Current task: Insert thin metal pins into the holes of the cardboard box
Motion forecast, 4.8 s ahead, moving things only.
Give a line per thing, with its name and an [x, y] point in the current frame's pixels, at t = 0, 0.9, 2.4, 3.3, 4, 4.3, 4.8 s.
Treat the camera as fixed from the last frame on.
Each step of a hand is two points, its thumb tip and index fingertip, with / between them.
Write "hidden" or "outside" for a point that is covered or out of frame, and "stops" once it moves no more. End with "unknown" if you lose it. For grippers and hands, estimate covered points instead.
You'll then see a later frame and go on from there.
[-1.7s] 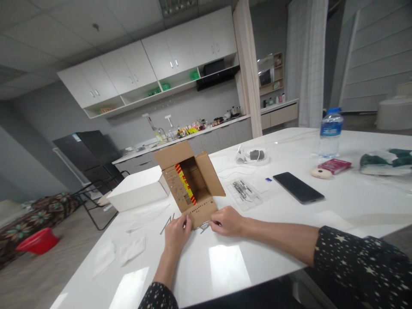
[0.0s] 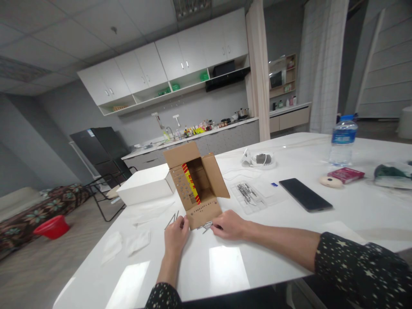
thin metal pin: hidden hidden hidden [199, 230] [181, 221] [181, 224] [187, 226]
left hand: [185, 218]/[184, 230] [193, 229]/[192, 232] [196, 234]/[196, 233] [195, 232]/[196, 233] [186, 222]/[187, 224] [184, 223]/[186, 221] [190, 225]/[193, 220]

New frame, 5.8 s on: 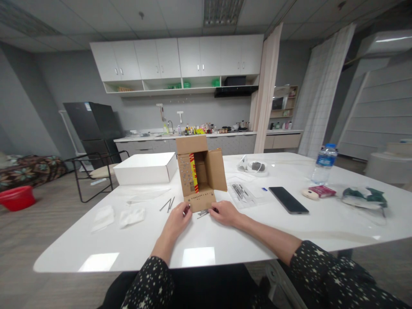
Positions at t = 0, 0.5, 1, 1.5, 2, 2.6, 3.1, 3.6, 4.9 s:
left hand: [190, 209]/[192, 210] [188, 205]/[191, 204] [189, 206]/[190, 204] [185, 204]/[186, 203] [191, 207]/[192, 206] [192, 211]/[194, 211] [188, 207]/[190, 206] [186, 207]/[189, 204] [192, 198]/[193, 197]

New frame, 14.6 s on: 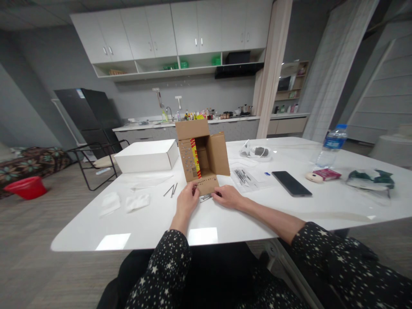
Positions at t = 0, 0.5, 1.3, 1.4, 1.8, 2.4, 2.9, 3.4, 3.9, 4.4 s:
thin metal pin: hidden hidden hidden hidden hidden hidden [202, 196] [197, 184] stops

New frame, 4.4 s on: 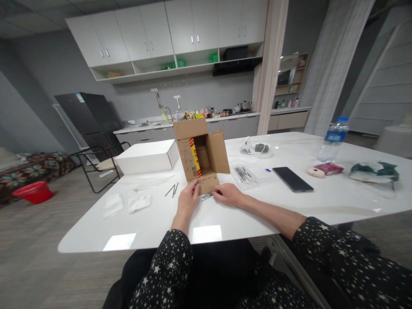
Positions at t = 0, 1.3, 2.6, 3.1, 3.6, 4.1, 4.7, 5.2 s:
left hand: [199, 186]/[199, 180] [198, 185]/[199, 181] [196, 184]/[199, 182] [200, 187]/[201, 187] [202, 190]/[203, 190] [199, 188]/[202, 186] [198, 186]/[200, 180] [200, 188]/[200, 180]

